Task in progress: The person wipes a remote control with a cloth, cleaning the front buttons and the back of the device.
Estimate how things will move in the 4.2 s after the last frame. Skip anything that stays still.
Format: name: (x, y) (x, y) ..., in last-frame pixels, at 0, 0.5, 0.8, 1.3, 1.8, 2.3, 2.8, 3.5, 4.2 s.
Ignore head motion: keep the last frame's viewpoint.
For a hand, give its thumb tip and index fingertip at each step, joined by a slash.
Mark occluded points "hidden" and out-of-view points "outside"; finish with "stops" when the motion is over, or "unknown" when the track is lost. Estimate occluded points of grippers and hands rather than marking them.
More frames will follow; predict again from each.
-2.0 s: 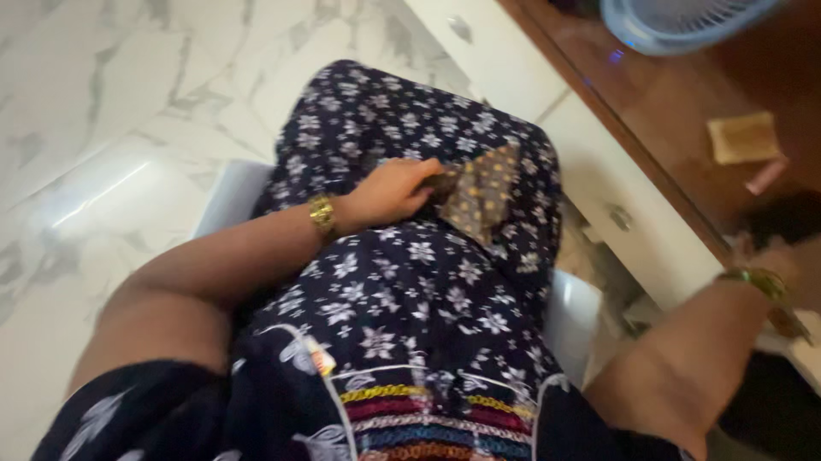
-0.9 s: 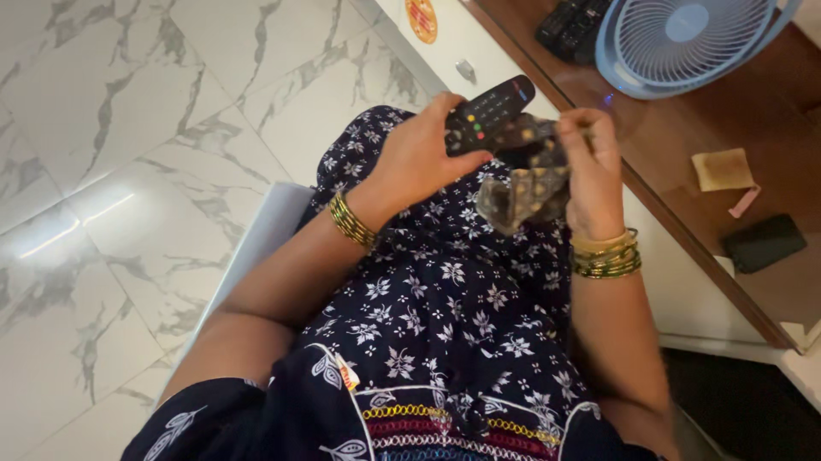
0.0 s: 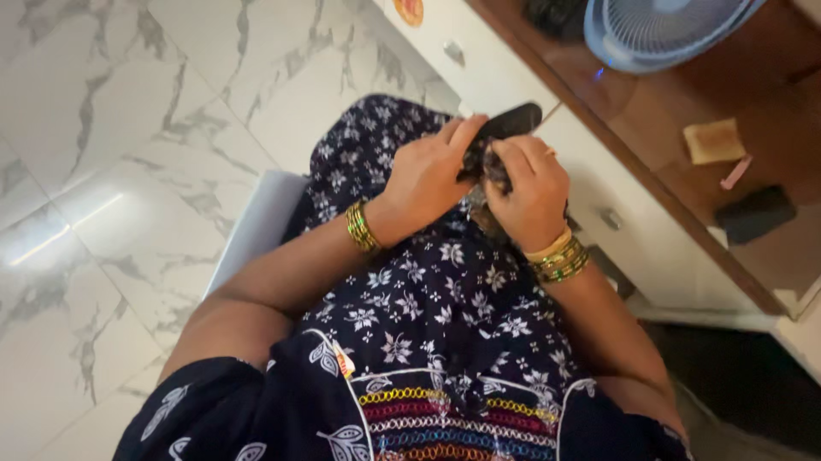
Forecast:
black remote control: (494, 133) (506, 119) (512, 125) (499, 120) (500, 127) (510, 133) (505, 135) (444, 106) (459, 124)
brown dotted cloth: (490, 190) (493, 189) (489, 191) (483, 191) (493, 183) (489, 193) (500, 188) (466, 201) (507, 167)
left hand: (477, 173)/(484, 115) (470, 171)/(484, 106) (467, 168)/(493, 111) (468, 164)/(479, 104) (473, 167)/(480, 108) (476, 177)/(494, 116) (474, 176)/(494, 119) (412, 106)/(468, 94) (444, 104)/(489, 116)
right hand: (493, 165)/(495, 143) (496, 172)/(502, 150) (496, 180)/(500, 153) (492, 178)/(489, 150) (502, 173)/(501, 149) (496, 173)/(496, 154) (507, 165)/(512, 146) (489, 160)/(480, 154) (553, 125)/(554, 113)

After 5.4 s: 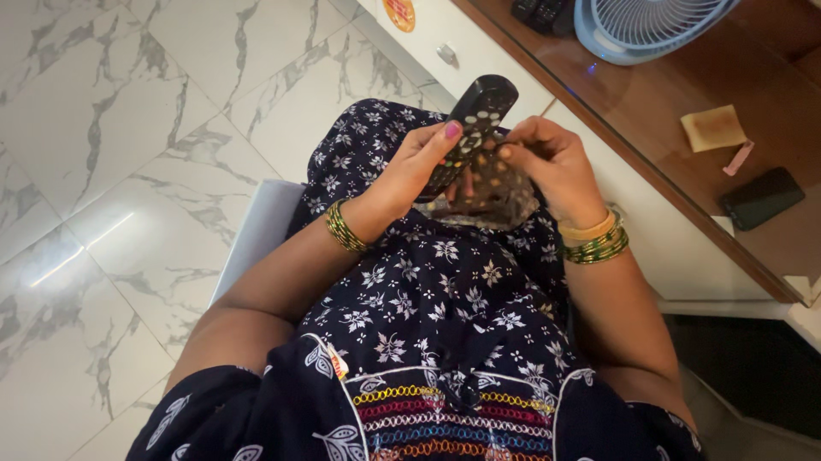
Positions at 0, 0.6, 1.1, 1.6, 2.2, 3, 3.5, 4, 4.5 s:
black remote control: (468, 134) (467, 146) (467, 141) (479, 133) (440, 129) (438, 165) (439, 189) stops
brown dotted cloth: (490, 190) (506, 178) (490, 188) (474, 194) (484, 175) (478, 215) (477, 240) stops
black smartphone: (762, 199) (762, 199) (762, 199) (762, 199) (762, 199) (760, 204) (780, 225) (782, 229) (787, 226)
left hand: (453, 123)/(484, 149) (455, 113)/(492, 157) (455, 116)/(482, 153) (473, 137)/(476, 148) (462, 157)/(460, 155) (451, 172)/(452, 181) (452, 199)/(452, 205) stops
right hand: (501, 151)/(503, 148) (549, 126)/(562, 134) (501, 144)/(508, 134) (495, 147)/(499, 137) (559, 100)/(556, 98) (756, 215)/(761, 227) (759, 240)/(770, 255) (763, 242)/(788, 250) (769, 236)/(790, 246)

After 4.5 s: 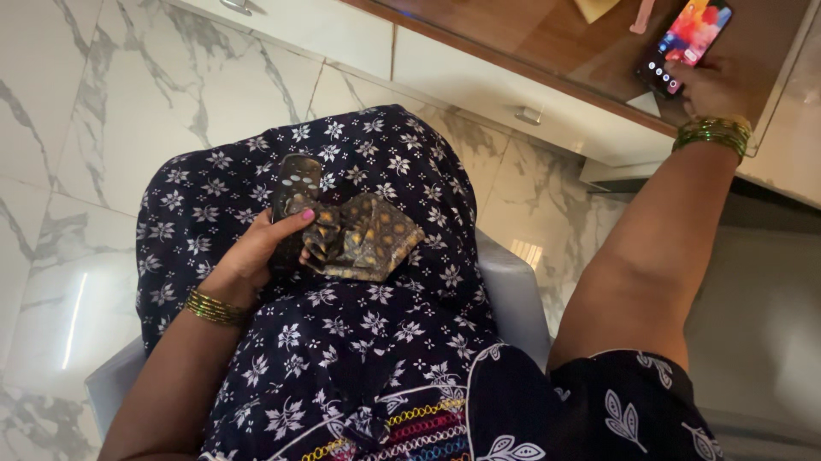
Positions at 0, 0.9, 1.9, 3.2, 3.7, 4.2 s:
black remote control: (294, 207) (291, 208) (288, 204) (331, 208) (350, 196) (256, 173)
brown dotted cloth: (362, 237) (358, 239) (356, 234) (386, 254) (397, 253) (310, 253)
black smartphone: (686, 44) (697, 39) (652, 55) (720, 161) (724, 193) (427, 187)
left hand: (311, 214)/(320, 217) (307, 215)/(319, 214) (306, 209)/(319, 209) (346, 217)/(358, 221) (366, 220)/(376, 216) (276, 211)/(299, 184)
right hand: (667, 70)/(693, 68) (660, 48)/(715, 55) (613, 83)/(677, 77) (664, 165)/(733, 179) (693, 185)/(740, 200) (286, 215)/(263, 144)

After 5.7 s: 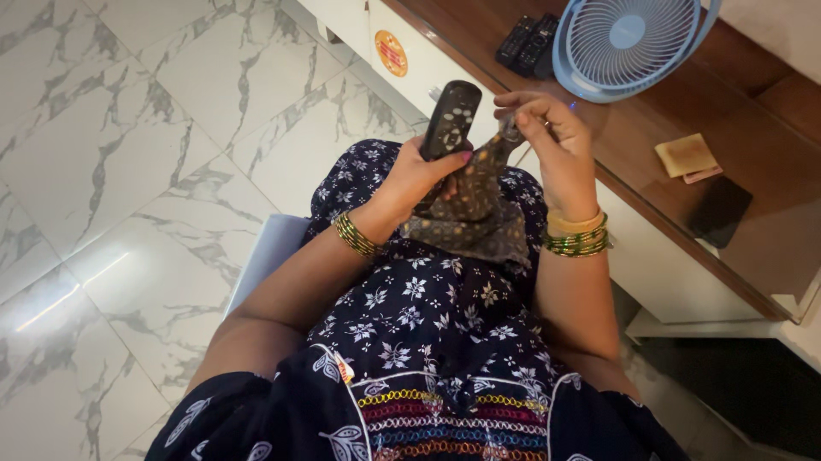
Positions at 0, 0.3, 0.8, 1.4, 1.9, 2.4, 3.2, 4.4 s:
black remote control: (448, 134) (433, 124) (454, 137) (451, 144) (454, 128) (460, 122) (459, 124) (417, 113)
brown dotted cloth: (477, 202) (468, 209) (486, 197) (470, 208) (449, 213) (447, 214) (457, 209) (440, 218)
left hand: (469, 155)/(466, 154) (461, 147)/(461, 139) (477, 163)/(474, 156) (436, 119)/(472, 153) (438, 123)/(465, 132) (449, 130)/(457, 137) (448, 128)/(459, 145) (395, 99)/(440, 116)
right hand: (518, 115)/(514, 118) (491, 151)/(492, 119) (527, 120)/(526, 130) (478, 130)/(476, 121) (469, 138)/(464, 124) (462, 140)/(467, 133) (480, 129)/(485, 123) (436, 154)/(429, 130)

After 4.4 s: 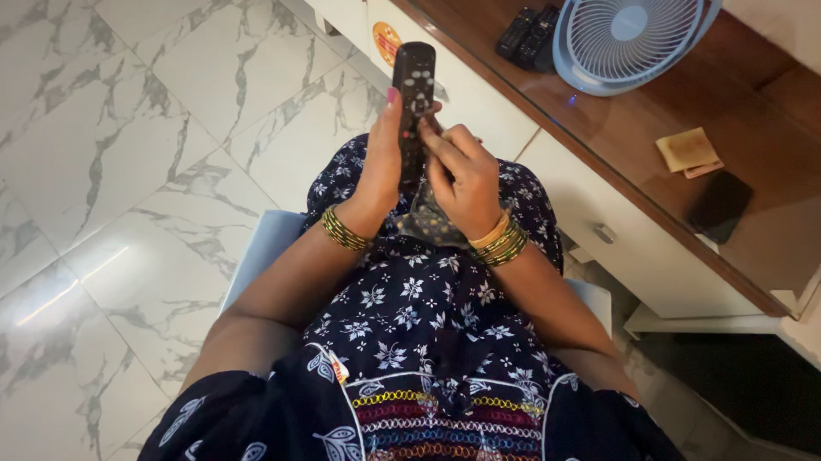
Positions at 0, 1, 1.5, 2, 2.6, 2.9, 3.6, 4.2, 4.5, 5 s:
black remote control: (413, 109) (363, 95) (420, 120) (353, 99) (409, 113) (367, 102) (357, 91) (379, 105) (327, 86) (324, 82)
left hand: (391, 94)/(437, 112) (324, 79)/(391, 82) (389, 112)/(439, 115) (312, 91)/(378, 83) (379, 112)/(430, 113) (334, 99)/(386, 87) (315, 82)/(377, 75) (346, 93)/(403, 94) (282, 83)/(348, 62) (275, 71)/(346, 59)
right hand: (432, 150)/(425, 126) (416, 171)/(403, 149) (426, 161)/(414, 139) (417, 178)/(400, 156) (431, 149)/(422, 130) (418, 163)/(406, 150) (416, 169)/(407, 155) (418, 164)/(406, 149) (410, 180)/(395, 163) (412, 164)/(400, 153)

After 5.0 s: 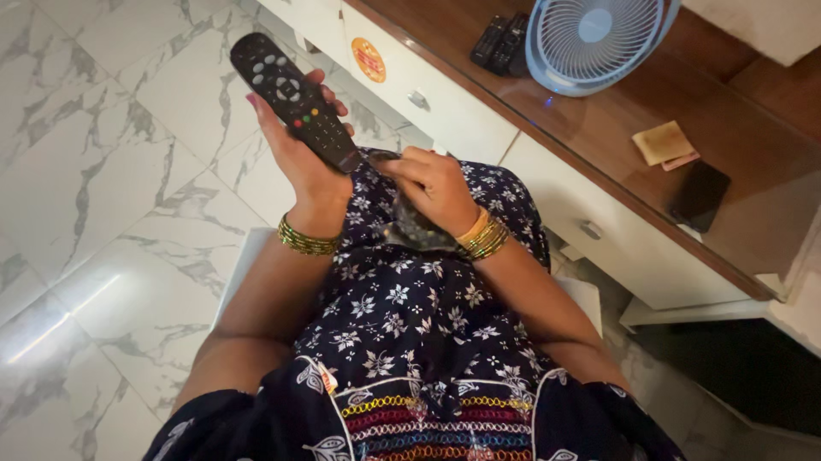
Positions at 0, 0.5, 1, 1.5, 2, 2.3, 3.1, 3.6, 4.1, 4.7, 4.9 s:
black remote control: (296, 104) (324, 113) (322, 114) (323, 112) (337, 115) (390, 129) (414, 148) (418, 147) (418, 143) (418, 129) (424, 127)
brown dotted cloth: (413, 224) (409, 229) (415, 228) (402, 230) (426, 214) (426, 214) (449, 201) (456, 193) (444, 205) (434, 206) (432, 208)
left hand: (247, 97)/(316, 79) (280, 104)/(347, 92) (276, 107)/(344, 93) (276, 106)/(345, 91) (294, 102)/(364, 96) (356, 108)/(413, 112) (388, 121)/(433, 127) (393, 121)/(436, 129) (394, 121)/(431, 143) (403, 132)/(422, 133) (414, 131)/(418, 144)
right hand: (390, 175)/(377, 166) (386, 186)/(369, 175) (395, 182)/(371, 172) (387, 199)/(377, 191) (413, 161)/(399, 150) (420, 152)/(415, 143) (461, 125)/(482, 128) (487, 124)/(508, 138) (445, 136)/(451, 130) stops

